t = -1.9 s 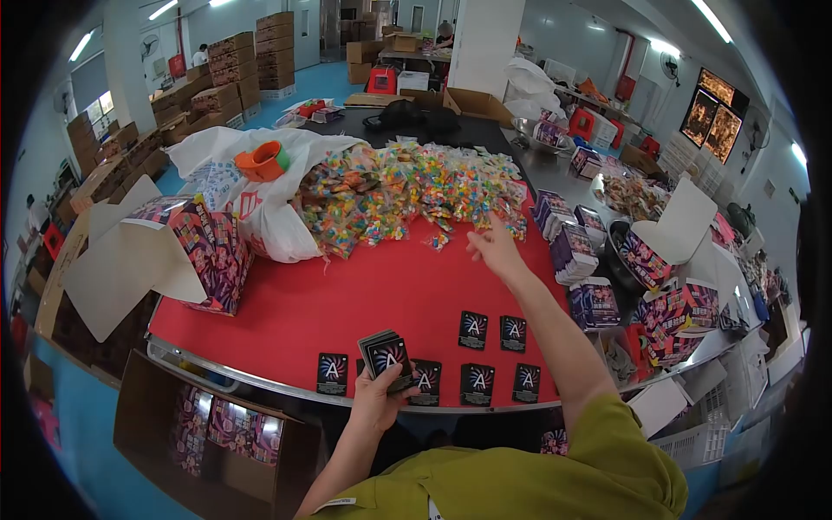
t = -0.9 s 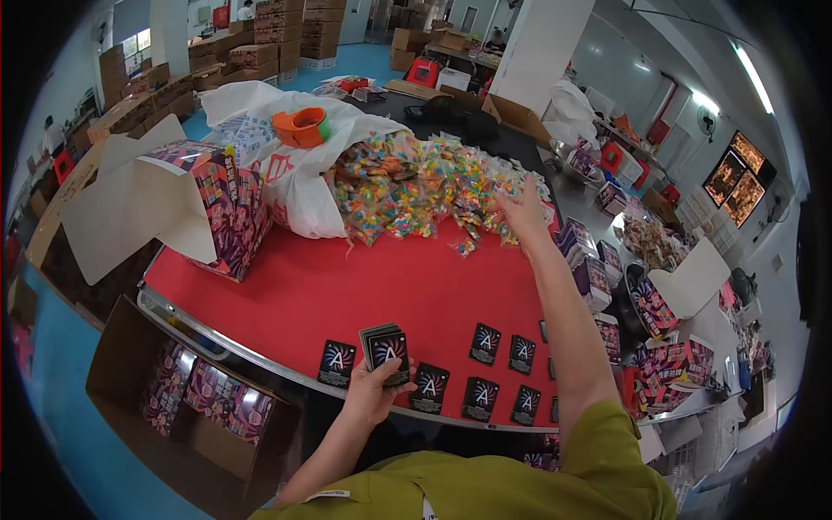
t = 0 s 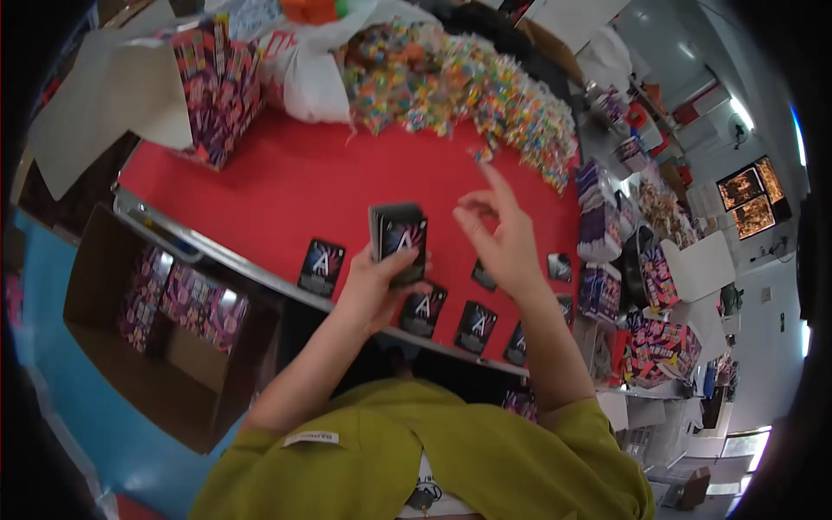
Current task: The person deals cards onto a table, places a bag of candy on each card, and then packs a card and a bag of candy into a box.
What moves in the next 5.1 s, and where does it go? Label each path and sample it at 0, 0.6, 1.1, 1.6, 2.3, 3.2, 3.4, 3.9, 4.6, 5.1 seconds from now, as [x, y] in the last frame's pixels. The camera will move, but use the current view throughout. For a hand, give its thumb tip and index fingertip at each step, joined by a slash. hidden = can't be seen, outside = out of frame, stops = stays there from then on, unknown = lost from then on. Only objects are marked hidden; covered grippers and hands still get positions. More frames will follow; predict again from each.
deck of black cards: [399, 242] [458, 260] [452, 254] [447, 255] [436, 243] [451, 262] [474, 281] [496, 285] [480, 274] [472, 270]
black A card packet: hidden hidden hidden hidden [438, 273] [558, 227] stops
left hand: [411, 250]/[413, 238] [474, 280]/[474, 257] [470, 282]/[468, 246] [464, 285]/[464, 250] [457, 270]/[452, 248] [462, 278]/[461, 257] [483, 302]/[483, 277] [504, 316]/[507, 288] [494, 313]/[495, 282] [490, 307]/[490, 277]
right hand: [458, 214]/[483, 165] [484, 249]/[487, 246] [486, 250]/[484, 244] [481, 244]/[477, 238] [485, 263]/[486, 253] [504, 238]/[505, 234] [499, 272]/[503, 269] [520, 283]/[520, 280] [518, 292]/[516, 285] [511, 288]/[508, 285]

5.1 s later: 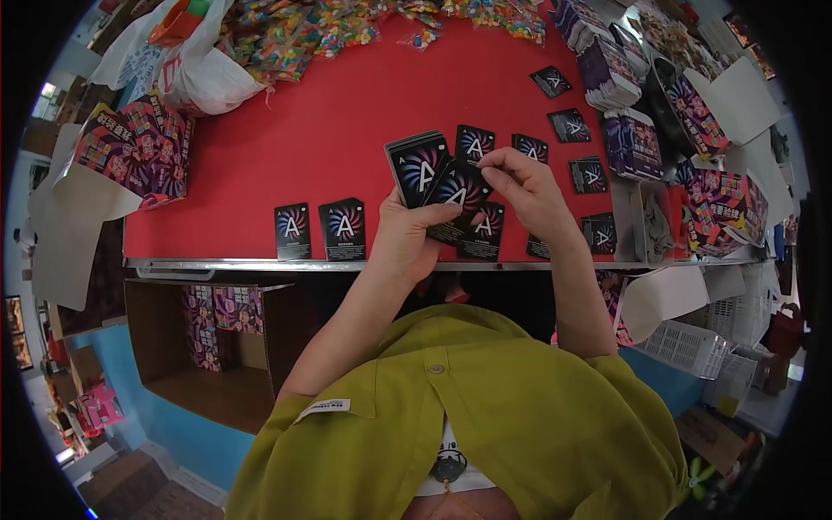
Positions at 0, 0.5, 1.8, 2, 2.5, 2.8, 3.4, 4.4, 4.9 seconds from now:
deck of black cards: [419, 172] [376, 166] [424, 188] [412, 186] [368, 169] [378, 177] [383, 181] [358, 183] [341, 177]
black A card packet: [459, 199] [519, 106] [516, 96] stops
black A card packet: hidden hidden [448, 203] [443, 203] [464, 138] [464, 93] stops
black A card packet: hidden hidden hidden hidden hidden hidden [387, 195] [368, 209] [359, 204]
left hand: [459, 208]/[449, 171] [398, 171]/[397, 165] [456, 222]/[444, 187] [444, 214]/[433, 180] [389, 174]/[384, 164] [397, 183]/[396, 174] [415, 203]/[399, 172] [403, 214]/[380, 177] [384, 199]/[368, 180]
right hand: [484, 174]/[480, 172] [541, 97]/[537, 91] [452, 165]/[455, 168] [450, 163]/[447, 160] [485, 121]/[483, 115] [476, 73]/[482, 62] [416, 161]/[419, 157] [416, 164]/[415, 161] [409, 169]/[413, 172]

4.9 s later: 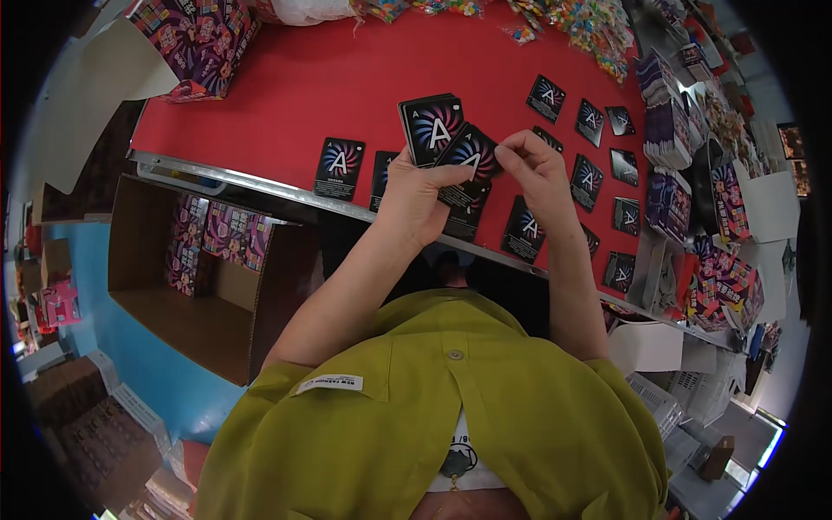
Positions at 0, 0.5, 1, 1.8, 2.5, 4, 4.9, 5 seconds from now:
deck of black cards: [433, 129] [414, 139] [439, 144] [419, 140] [316, 134] [262, 150] [339, 138] [339, 138]
black A card packet: [469, 161] [491, 128] [478, 120] stops
black A card packet: hidden hidden [456, 154] [435, 156] [425, 108] [388, 100] stops
black A card packet: hidden hidden hidden hidden [325, 135] [362, 98] [351, 96] [350, 95]
left hand: [470, 167]/[460, 142] [432, 146]/[433, 139] [462, 165]/[455, 143] [447, 171]/[439, 139] [332, 132]/[332, 123] [275, 144]/[277, 140] [378, 159]/[358, 130] [378, 158]/[358, 129]
right hand: [502, 148]/[501, 152] [503, 107]/[518, 108] [483, 140]/[485, 141] [468, 130]/[462, 126] [445, 83]/[448, 78] [381, 71]/[392, 65] [387, 114]/[384, 98] [389, 113]/[386, 99]

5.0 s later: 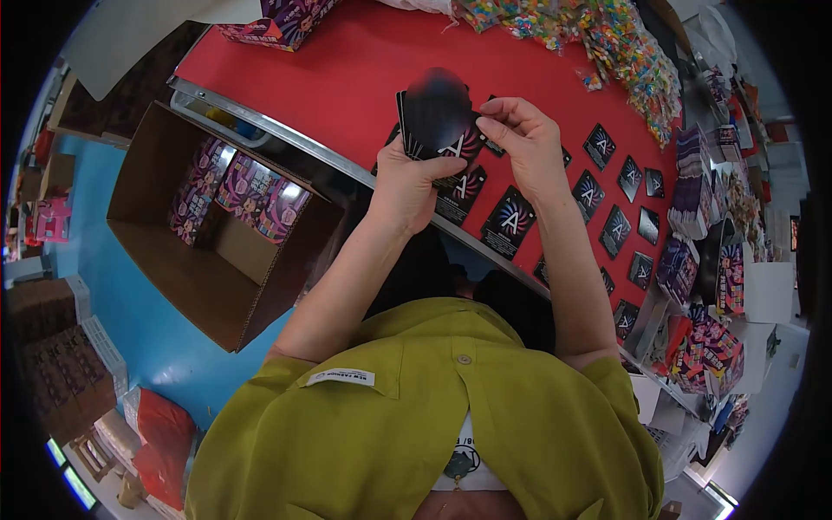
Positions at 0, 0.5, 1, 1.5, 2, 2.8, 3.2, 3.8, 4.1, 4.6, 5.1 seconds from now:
deck of black cards: [429, 127] [431, 126] [426, 116] [452, 131] [466, 132] [436, 118] [393, 107] [436, 122] stops
black A card packet: [456, 148] [463, 152] [467, 156] [562, 107] stops
black A card packet: hidden hidden hidden hidden [484, 152] [481, 146] [521, 86] [516, 70] stops
black A card packet: hidden hidden hidden hidden hidden hidden hidden [439, 124] [445, 129] [447, 136] [451, 140]
left hand: [463, 159]/[449, 125] [465, 159]/[453, 125] [456, 136]/[446, 114] [466, 142]/[465, 128] [484, 161]/[481, 137] [472, 154]/[463, 126] [408, 105]/[417, 102] [452, 130]/[452, 125] [458, 145]/[454, 130] [456, 148]/[455, 131] [458, 153]/[456, 133]
right hand: [482, 121]/[482, 106] [483, 126]/[480, 119] [502, 140]/[500, 127] [580, 100]/[584, 94] [496, 122]/[493, 117] [501, 137]/[495, 114] [546, 81]/[543, 74] [451, 95]/[450, 94] [464, 96]/[459, 87] [469, 112]/[463, 96] [469, 113]/[464, 100]

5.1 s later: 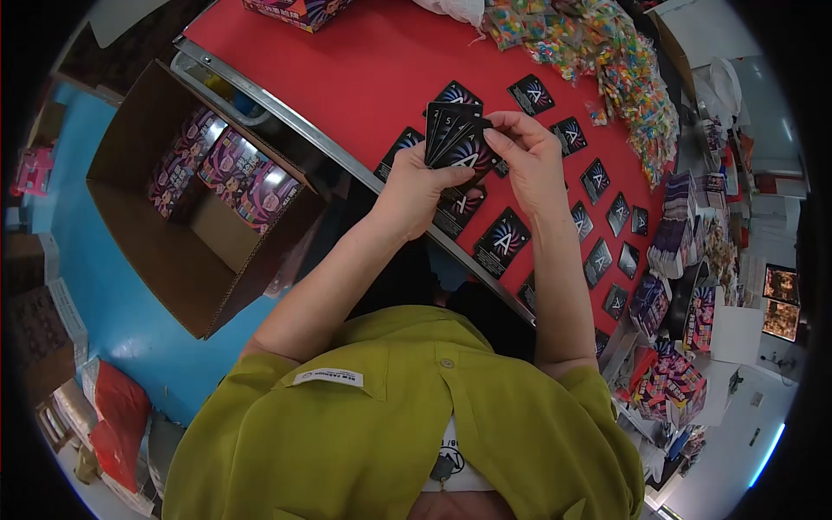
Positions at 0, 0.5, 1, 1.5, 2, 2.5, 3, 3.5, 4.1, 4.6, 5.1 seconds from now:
deck of black cards: [449, 138] [438, 131] [426, 120] [381, 107] [376, 115] stops
black A card packet: [468, 156] [462, 156] [455, 150] [496, 74] [469, 61] stops
small bag of colorful candy: hidden hidden hidden hidden hidden hidden hidden [528, 43] [455, 41] [455, 39] [476, 63]
left hand: [471, 170]/[472, 149] [465, 168]/[462, 140] [460, 161]/[454, 134] [382, 118]/[379, 120] [374, 128]/[357, 95] [370, 112]/[352, 92] [371, 115]/[353, 92] stops
right hand: [489, 132]/[486, 118] [487, 128]/[489, 120] [482, 139]/[478, 128] [523, 68]/[520, 66] [498, 55]/[503, 54] [500, 35]/[505, 26] [501, 38]/[505, 27] [525, 31]/[528, 34] [465, 65]/[468, 52] [465, 44]/[465, 36] [547, 100]/[551, 99]

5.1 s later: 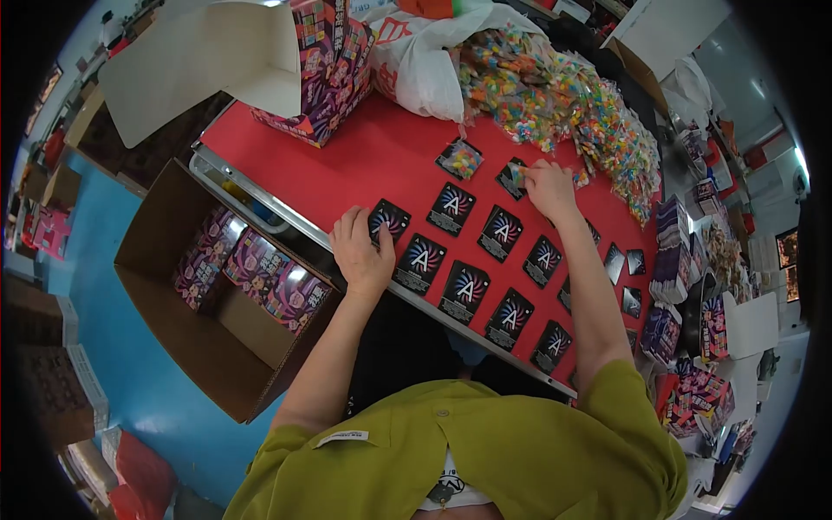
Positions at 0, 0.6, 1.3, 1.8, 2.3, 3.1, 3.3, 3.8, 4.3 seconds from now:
handful of candy bags: hidden [524, 113] [522, 190] [510, 256] [508, 258] [548, 302] [547, 310] [540, 325] [448, 258]
small bag of colorful candy: hidden hidden hidden [548, 241] [559, 202] stops
small bag of colorful candy: hidden hidden hidden hidden hidden [524, 264] [528, 272] [557, 256] [449, 201]
left hand: [383, 227]/[369, 210] [382, 228]/[364, 211] [514, 190]/[534, 177] [497, 245]/[512, 217] [497, 248]/[513, 227] [546, 274]/[564, 273] [547, 283]/[566, 287] [551, 314]/[559, 301] [443, 258]/[447, 226]
right hand: [530, 180]/[533, 177] [522, 130]/[520, 108] [539, 212]/[536, 185] [555, 249]/[550, 222] [545, 205]/[563, 187] [605, 231]/[612, 226] [580, 237]/[585, 234] [560, 241]/[559, 229] [456, 197]/[463, 188]

